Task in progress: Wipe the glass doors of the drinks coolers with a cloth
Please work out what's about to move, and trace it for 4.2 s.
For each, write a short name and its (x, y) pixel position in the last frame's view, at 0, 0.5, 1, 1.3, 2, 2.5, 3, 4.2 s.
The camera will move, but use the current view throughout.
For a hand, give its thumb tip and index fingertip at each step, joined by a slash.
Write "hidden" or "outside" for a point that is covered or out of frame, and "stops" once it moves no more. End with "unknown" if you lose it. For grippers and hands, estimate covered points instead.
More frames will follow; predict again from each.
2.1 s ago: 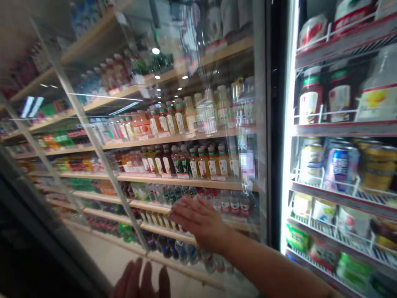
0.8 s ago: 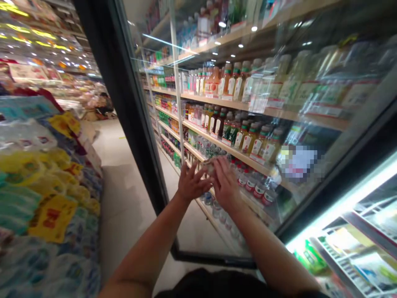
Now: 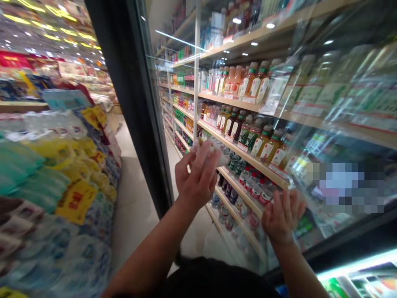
white cloth: (210, 155) (202, 160) (225, 145) (236, 153) (257, 166) (244, 160) (222, 138) (268, 195)
black-framed glass cooler door: (248, 137) (255, 157) (263, 152) (270, 151) (269, 142) (271, 142) (269, 149) (266, 150)
left hand: (216, 173)/(223, 160) (215, 175)/(227, 159) (231, 163)/(235, 151) (244, 161)/(237, 156) (262, 183)/(278, 171) (248, 178)/(254, 157) (238, 164)/(241, 142) (225, 157)/(229, 132)
right hand: (268, 203)/(278, 194) (273, 214)/(276, 201) (271, 212)/(268, 200) (269, 205)/(267, 193) (267, 198)/(266, 188) (267, 199)/(267, 188) (268, 199)/(267, 188) (264, 206)/(261, 195)

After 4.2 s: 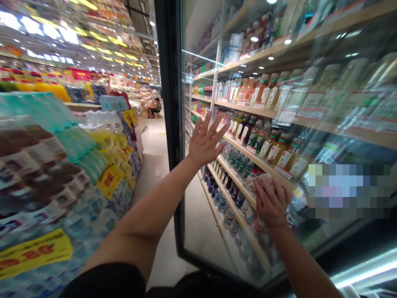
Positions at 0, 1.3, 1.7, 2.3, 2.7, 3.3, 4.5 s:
white cloth: (262, 183) (281, 78) (292, 72) (367, 40) (353, 58) (354, 41) (299, 64)
black-framed glass cooler door: (261, 141) (257, 128) (251, 129) (250, 130) (250, 129) (253, 126) (252, 122)
left hand: (226, 144)/(230, 123) (227, 143)/(232, 124) (226, 142)/(231, 124) (227, 113)/(232, 89) (226, 113)/(232, 89) (226, 114)/(231, 91) (225, 113)/(229, 89)
right hand: (259, 193)/(256, 182) (287, 93)/(296, 116) (296, 88)/(300, 102) (353, 63)/(377, 35) (338, 80)/(366, 49) (339, 65)/(360, 25) (300, 81)/(300, 53)

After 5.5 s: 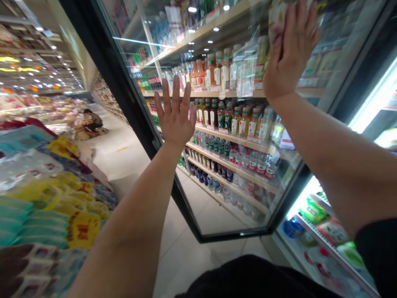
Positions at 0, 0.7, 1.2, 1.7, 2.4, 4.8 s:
white cloth: (282, 18) (223, 31) (325, 2) (321, 8) (272, 22) hidden
right hand: (271, 45)/(277, 12) (227, 56)/(219, 25) (306, 25)/outside (308, 38)/(324, 6) (270, 41)/(267, 15) unknown

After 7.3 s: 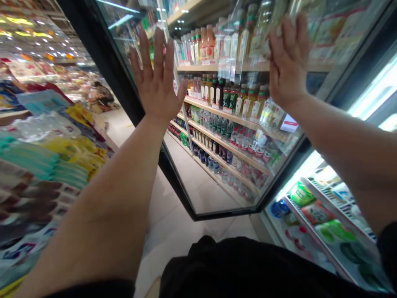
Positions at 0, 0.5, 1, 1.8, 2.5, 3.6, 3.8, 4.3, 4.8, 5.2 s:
white cloth: (278, 36) (241, 92) (227, 89) (221, 82) (195, 89) (187, 56) (210, 102) (200, 133) (196, 156) (179, 121)
black-framed glass cooler door: (223, 91) (221, 93) (217, 92) (221, 90) (223, 84) (226, 80) (223, 79) (221, 82) (217, 85) (220, 83)
left hand: (191, 86)/(167, 43) (190, 86)/(166, 43) (192, 87)/(171, 44) (188, 86)/(171, 43) (223, 133)/(231, 100) (195, 71)/(193, 46) (217, 123)/(223, 97) (211, 150)/(220, 134) (206, 164)/(215, 153) (198, 135)/(195, 115)
right hand: (271, 63)/(268, 36) (241, 101)/(231, 85) (231, 101)/(218, 88) (224, 98)/(210, 83) (204, 105)/(202, 62) (252, 110)/(247, 89) (252, 111)/(247, 90) (251, 111)/(247, 90) (251, 112)/(250, 90) (251, 111)/(252, 89)

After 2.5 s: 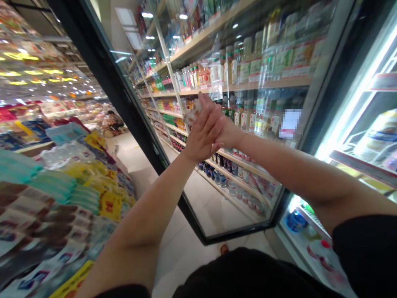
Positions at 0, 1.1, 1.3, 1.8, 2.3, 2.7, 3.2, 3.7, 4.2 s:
white cloth: (195, 114) (187, 91) (209, 121) (203, 148) (201, 169) (184, 140) (198, 122) (205, 128) (207, 136)
left hand: (222, 147)/(225, 118) (194, 101)/(191, 84) (217, 139)/(219, 117) (215, 163)/(221, 147) (212, 176)/(219, 165) (201, 150)/(197, 134) (214, 137)/(214, 117) (218, 143)/(224, 124) (216, 149)/(224, 135)
right hand: (204, 125)/(199, 94) (247, 123)/(239, 107) stops

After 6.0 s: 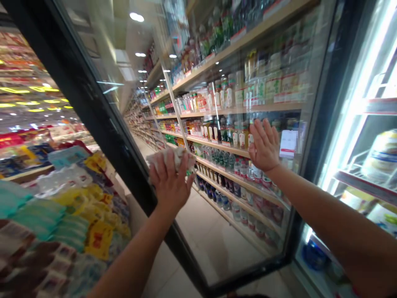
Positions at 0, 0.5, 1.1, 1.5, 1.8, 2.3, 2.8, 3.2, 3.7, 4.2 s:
white cloth: (171, 160) (191, 155) (191, 168) (183, 170) (219, 116) (238, 123) (260, 127) (287, 106) (284, 63) hidden
black-framed glass cooler door: (208, 132) (210, 134) (212, 135) (210, 136) (210, 138) (214, 139) (216, 138) (218, 137) (216, 138) (210, 143)
left hand: (193, 174)/(189, 156) (204, 170)/(208, 153) (192, 173)/(190, 159) (180, 176)/(165, 160) (191, 163)/(176, 144) (190, 161)/(175, 143) (190, 159)/(175, 142) (188, 159)/(175, 142) (189, 159)/(177, 142) (189, 160)/(178, 142)
right hand: (252, 144)/(252, 125) (250, 144)/(251, 125) (197, 169)/(187, 155) (197, 181)/(181, 172) (216, 133)/(217, 105) (229, 135)/(235, 110) (252, 133)/(265, 110) (275, 111)/(294, 86) (270, 68)/(296, 37) unknown

